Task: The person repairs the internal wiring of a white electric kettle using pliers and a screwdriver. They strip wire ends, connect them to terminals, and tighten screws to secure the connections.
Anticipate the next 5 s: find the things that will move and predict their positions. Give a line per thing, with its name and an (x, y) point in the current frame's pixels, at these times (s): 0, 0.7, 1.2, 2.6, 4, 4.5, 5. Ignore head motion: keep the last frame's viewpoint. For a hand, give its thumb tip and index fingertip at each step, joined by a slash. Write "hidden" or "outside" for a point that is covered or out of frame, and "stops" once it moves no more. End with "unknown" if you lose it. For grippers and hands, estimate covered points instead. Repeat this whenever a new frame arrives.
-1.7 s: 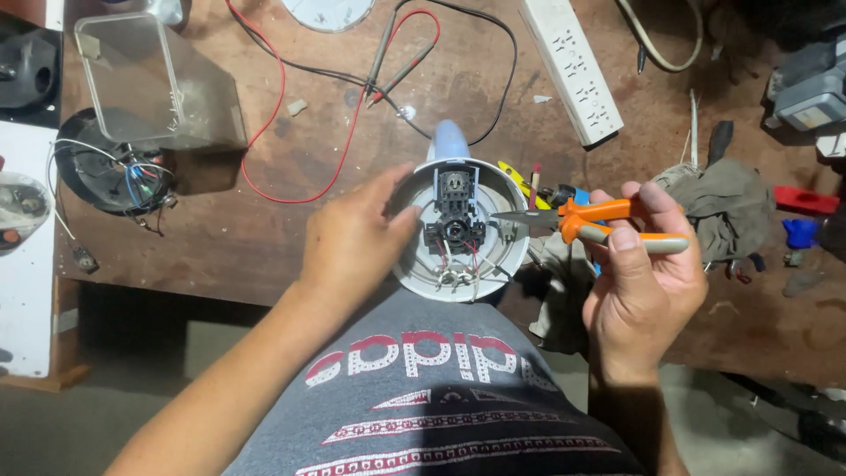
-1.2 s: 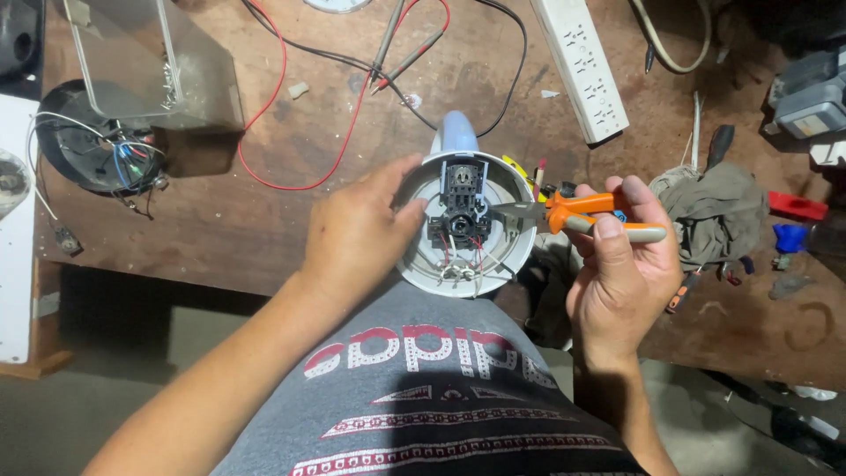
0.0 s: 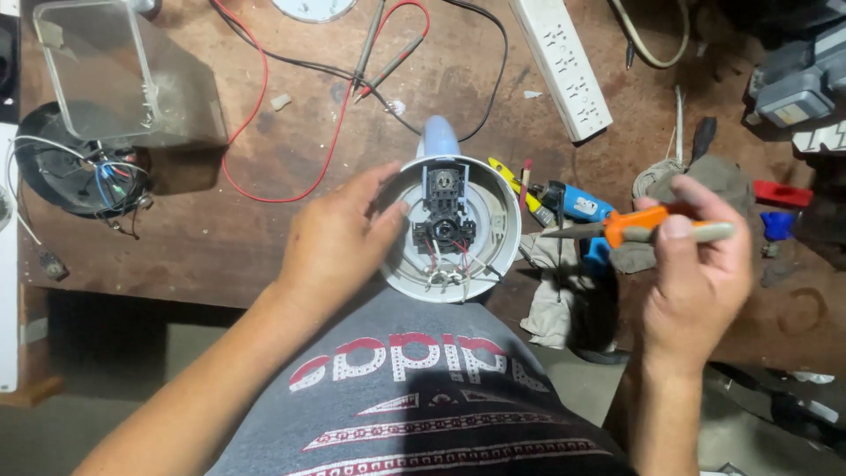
white electric kettle: (448, 225) (445, 224) (431, 220) (447, 221) (431, 204) (426, 199) (442, 215)
left hand: (400, 211)/(397, 168) (358, 241)/(378, 226) (374, 226)/(389, 218) (442, 246)/(433, 160) (452, 247)/(454, 173) (449, 247)/(452, 184) (434, 242)/(431, 218)
right hand: (672, 216)/(685, 187) (505, 263)/(505, 244) (512, 231)/(527, 201) (450, 238)/(453, 229) (477, 236)/(481, 224) (470, 241)/(467, 226) (446, 234)/(437, 212)

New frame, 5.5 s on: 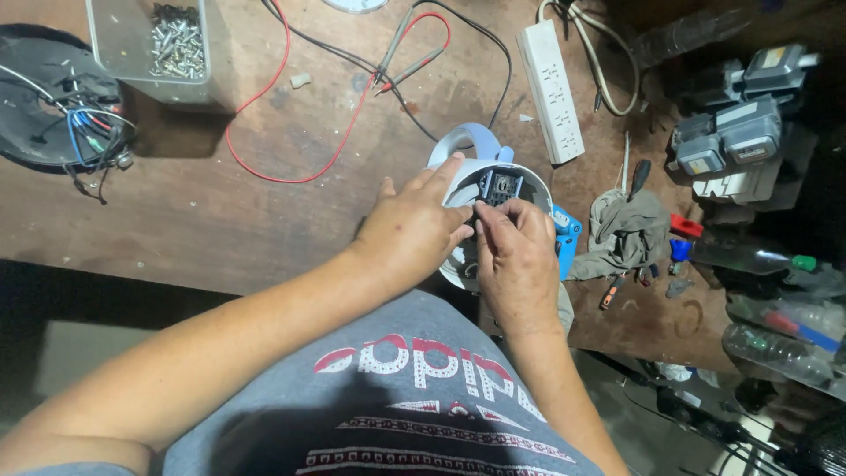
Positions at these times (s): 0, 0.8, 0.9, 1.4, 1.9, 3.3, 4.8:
red and black screwdriver: hidden hidden hidden (509, 238) (557, 217) (525, 227) (526, 229)
left hand: (464, 231)/(466, 214) (459, 238)/(464, 215) (457, 237)/(461, 214) (471, 238)/(472, 215) (470, 239)/(475, 217) (477, 243)/(466, 221) (481, 235)/(467, 218)
right hand: (483, 222)/(479, 205) (603, 303)/(612, 304) (602, 300)/(613, 304) (516, 258)/(517, 245) (553, 230)/(565, 196) (559, 254)/(532, 222) (549, 224)/(558, 205)

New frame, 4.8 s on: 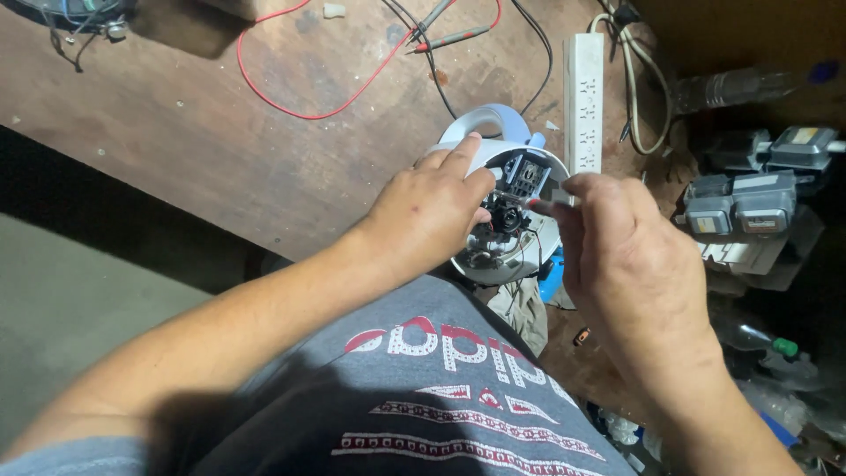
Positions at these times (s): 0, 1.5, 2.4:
white electric kettle: (505, 209) (509, 209) (527, 211)
red and black screwdriver: (538, 205) (560, 211) (581, 209)
left hand: (481, 216)/(472, 193) (489, 221)/(482, 193) (503, 222)/(497, 192)
right hand: (564, 204)/(581, 184) (569, 231)/(600, 191) (599, 209)/(627, 212)

